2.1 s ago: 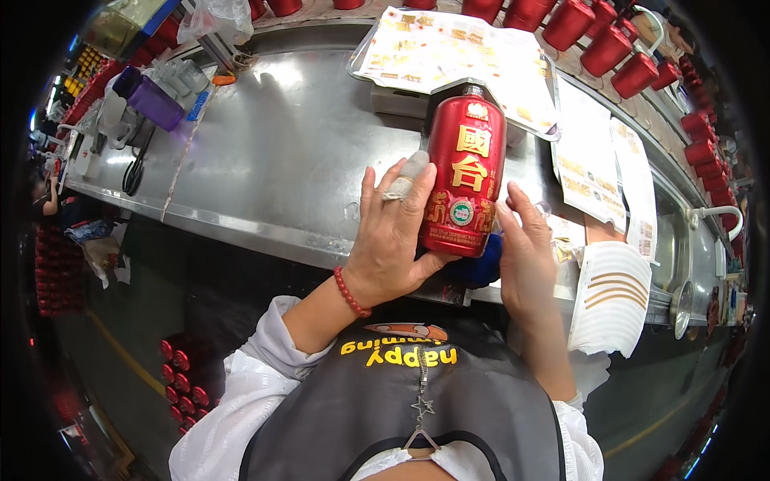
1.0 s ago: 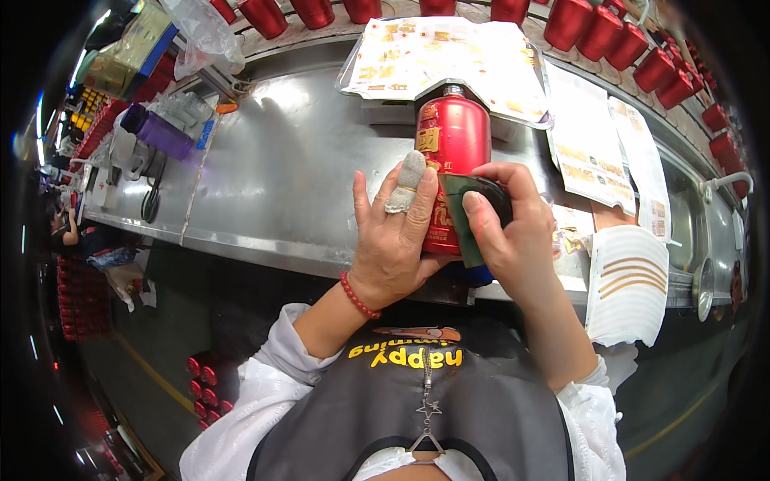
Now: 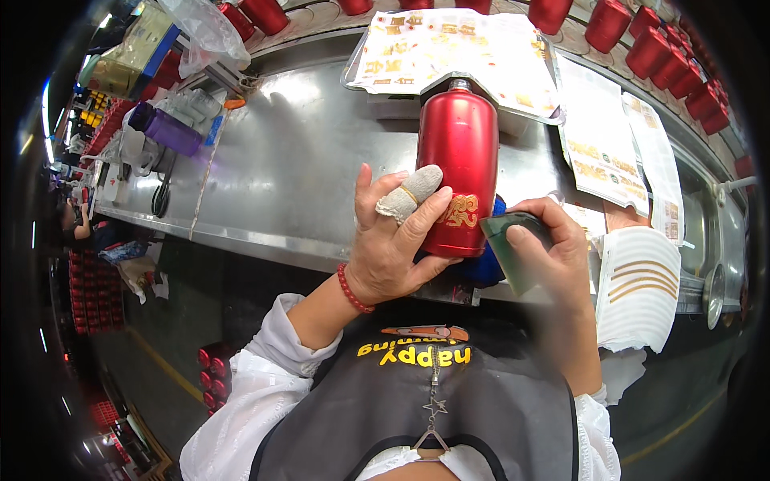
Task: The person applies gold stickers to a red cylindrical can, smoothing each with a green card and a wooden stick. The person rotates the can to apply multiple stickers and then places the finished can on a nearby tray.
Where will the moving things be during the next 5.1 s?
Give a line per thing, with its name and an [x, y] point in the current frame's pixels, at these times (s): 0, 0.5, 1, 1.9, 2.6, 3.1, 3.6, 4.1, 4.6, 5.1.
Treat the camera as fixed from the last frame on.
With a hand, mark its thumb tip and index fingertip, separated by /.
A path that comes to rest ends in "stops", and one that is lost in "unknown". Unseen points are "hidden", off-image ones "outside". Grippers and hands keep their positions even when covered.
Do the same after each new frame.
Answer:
left hand: [455, 254]/[448, 193] [460, 261]/[456, 207] [459, 231]/[474, 217] [452, 250]/[467, 213] [458, 254]/[460, 207] [465, 267]/[474, 249] [464, 258]/[465, 215] [450, 220]/[455, 196] [446, 228]/[450, 197] [466, 256]/[471, 207]
right hand: [511, 232]/[509, 219] [518, 221]/[519, 207] [521, 221]/[521, 209] [501, 225]/[501, 209] [507, 225]/[507, 213] [522, 219]/[522, 207] [513, 228]/[513, 218] [508, 224]/[508, 210] [518, 214]/[517, 201] [503, 226]/[502, 209]

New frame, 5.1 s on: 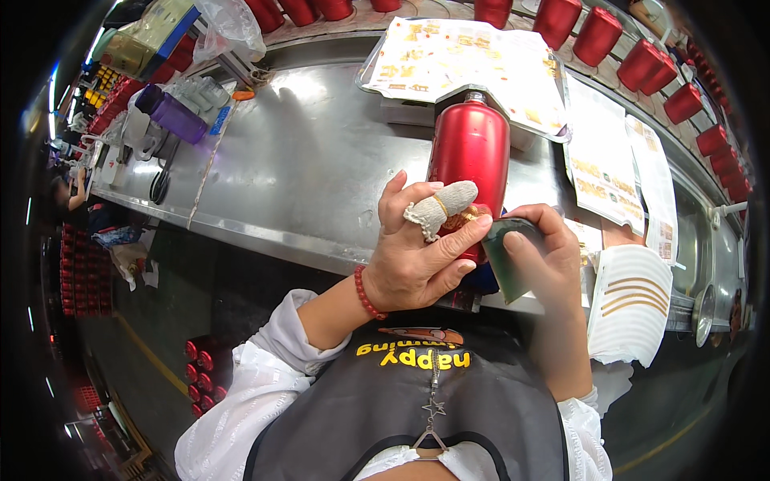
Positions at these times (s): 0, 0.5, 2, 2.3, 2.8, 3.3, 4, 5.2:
green scraper card: [509, 255] [516, 255] hidden hidden [552, 212] [519, 223] hidden [519, 234]
left hand: [472, 263]/[480, 215] [479, 277]/[480, 219] [442, 247]/[442, 204] [453, 261]/[458, 218] [476, 274]/[499, 255] [457, 259]/[422, 184] [464, 254]/[431, 166] [476, 260]/[434, 160]
right hand: [508, 236]/[507, 220] [517, 235]/[518, 225] [485, 227]/[497, 227] [490, 223]/[498, 226] [551, 209]/[561, 178] [522, 202]/[529, 199] [480, 282]/[467, 262] [530, 209]/[530, 207]

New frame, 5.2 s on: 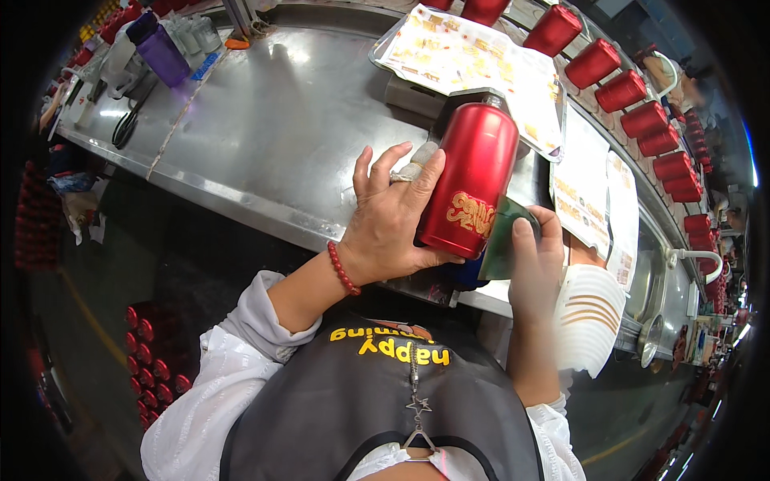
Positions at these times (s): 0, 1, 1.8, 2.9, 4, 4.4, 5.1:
thin gold sticker strip: [590, 317] [590, 317] [590, 317] [590, 317] [603, 347] [590, 353] [534, 352]
left hand: [460, 256]/[442, 151] [440, 259]/[419, 163] [434, 265]/[435, 205] [531, 341]/[556, 324] [542, 334]/[535, 341] [530, 345]/[522, 347] [489, 324]/[476, 319]
right hand: [521, 217]/[519, 215] [577, 272]/[575, 254] [553, 246]/[556, 227] [570, 333]/[573, 318] [556, 352]/[558, 335] [589, 331]/[590, 315] [522, 322]/[530, 321]

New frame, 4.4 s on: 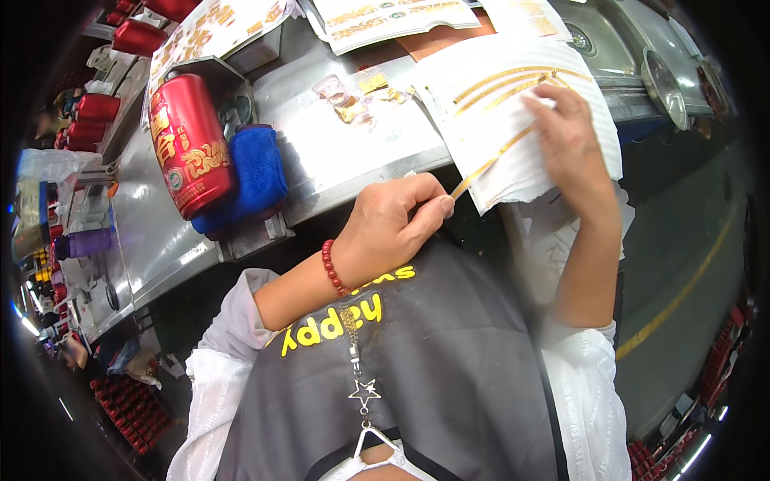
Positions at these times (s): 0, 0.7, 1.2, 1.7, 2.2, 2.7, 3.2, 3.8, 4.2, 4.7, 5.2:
red bottle with gold lettering: [190, 144] [190, 144] [191, 144] [180, 148] [181, 148] [183, 146] [188, 145] [179, 150] [163, 159] [177, 150] [183, 148]
green scraper card: hidden hidden [256, 134] [241, 130] [268, 121] [269, 130] [262, 132] [253, 134] [205, 156] [222, 144] hidden
thin gold sticker strip: [499, 154] [231, 246] hidden hidden hidden hidden hidden hidden [158, 237] [176, 222] [184, 215]
left hand: [441, 201]/[440, 210] [267, 239]/[261, 243] [225, 206]/[178, 177] [219, 193]/[160, 150] [208, 190]/[165, 150] [240, 206]/[164, 157] [235, 209]/[169, 164] [232, 211]/[166, 162] [201, 226]/[204, 222] [200, 216]/[206, 213] [207, 207]/[202, 210]
right hand: [543, 122]/[528, 101] [319, 203]/[330, 191] [265, 198]/[263, 187] [250, 191]/[243, 181] [270, 175]/[270, 172] [270, 189]/[266, 179] [290, 217]/[287, 207] [261, 200]/[247, 193] [219, 210]/[212, 202] [226, 192]/[238, 181] [232, 184]/[251, 171]

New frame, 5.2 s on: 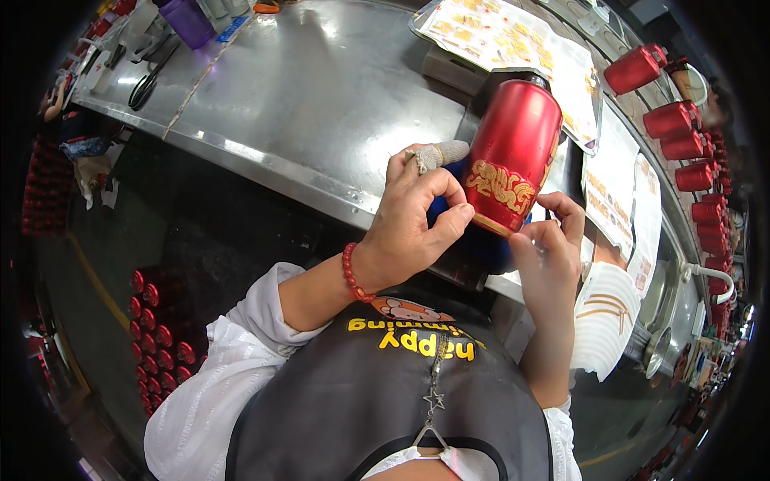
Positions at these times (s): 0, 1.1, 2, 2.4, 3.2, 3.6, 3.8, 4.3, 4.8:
thin gold sticker strip: [491, 225] [488, 223] [502, 234] [506, 240] [504, 242] [503, 240] [506, 241] [506, 239] [498, 235]
left hand: [468, 213]/[455, 206] [459, 205]/[450, 198] [450, 243]/[479, 240] [455, 245]/[476, 259] [445, 238]/[461, 254] [453, 237]/[468, 248] [450, 234]/[464, 250] [455, 234]/[465, 252] [449, 234]/[464, 249]
right hand: [511, 235]/[523, 239] [506, 236]/[521, 239] [527, 238]/[526, 252] [532, 261]/[536, 263] [530, 265]/[539, 267] [528, 262]/[536, 264] [528, 260]/[539, 266] [526, 256]/[537, 262] [519, 253]/[529, 258]

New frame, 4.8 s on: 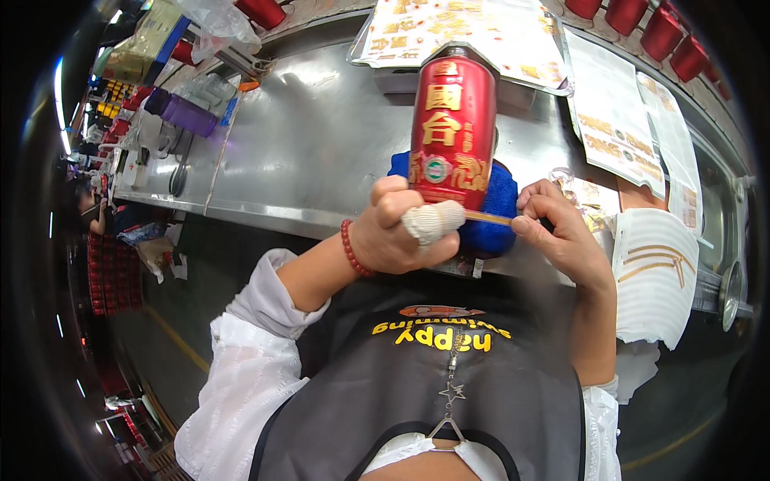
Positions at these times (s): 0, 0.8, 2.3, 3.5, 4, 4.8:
thin gold sticker strip: [484, 216] [492, 215] [470, 213] [454, 210] [464, 211] [476, 215]
left hand: [434, 230]/[447, 240] [448, 233]/[459, 241] [432, 231]/[444, 237] [435, 212]/[406, 139] [461, 209]/[409, 131] [436, 235]/[449, 211]
right hand: [513, 228]/[532, 230] [510, 222]/[530, 225] [497, 218]/[516, 222] [497, 221]/[509, 212] [490, 225]/[502, 211] [487, 224]/[498, 213]

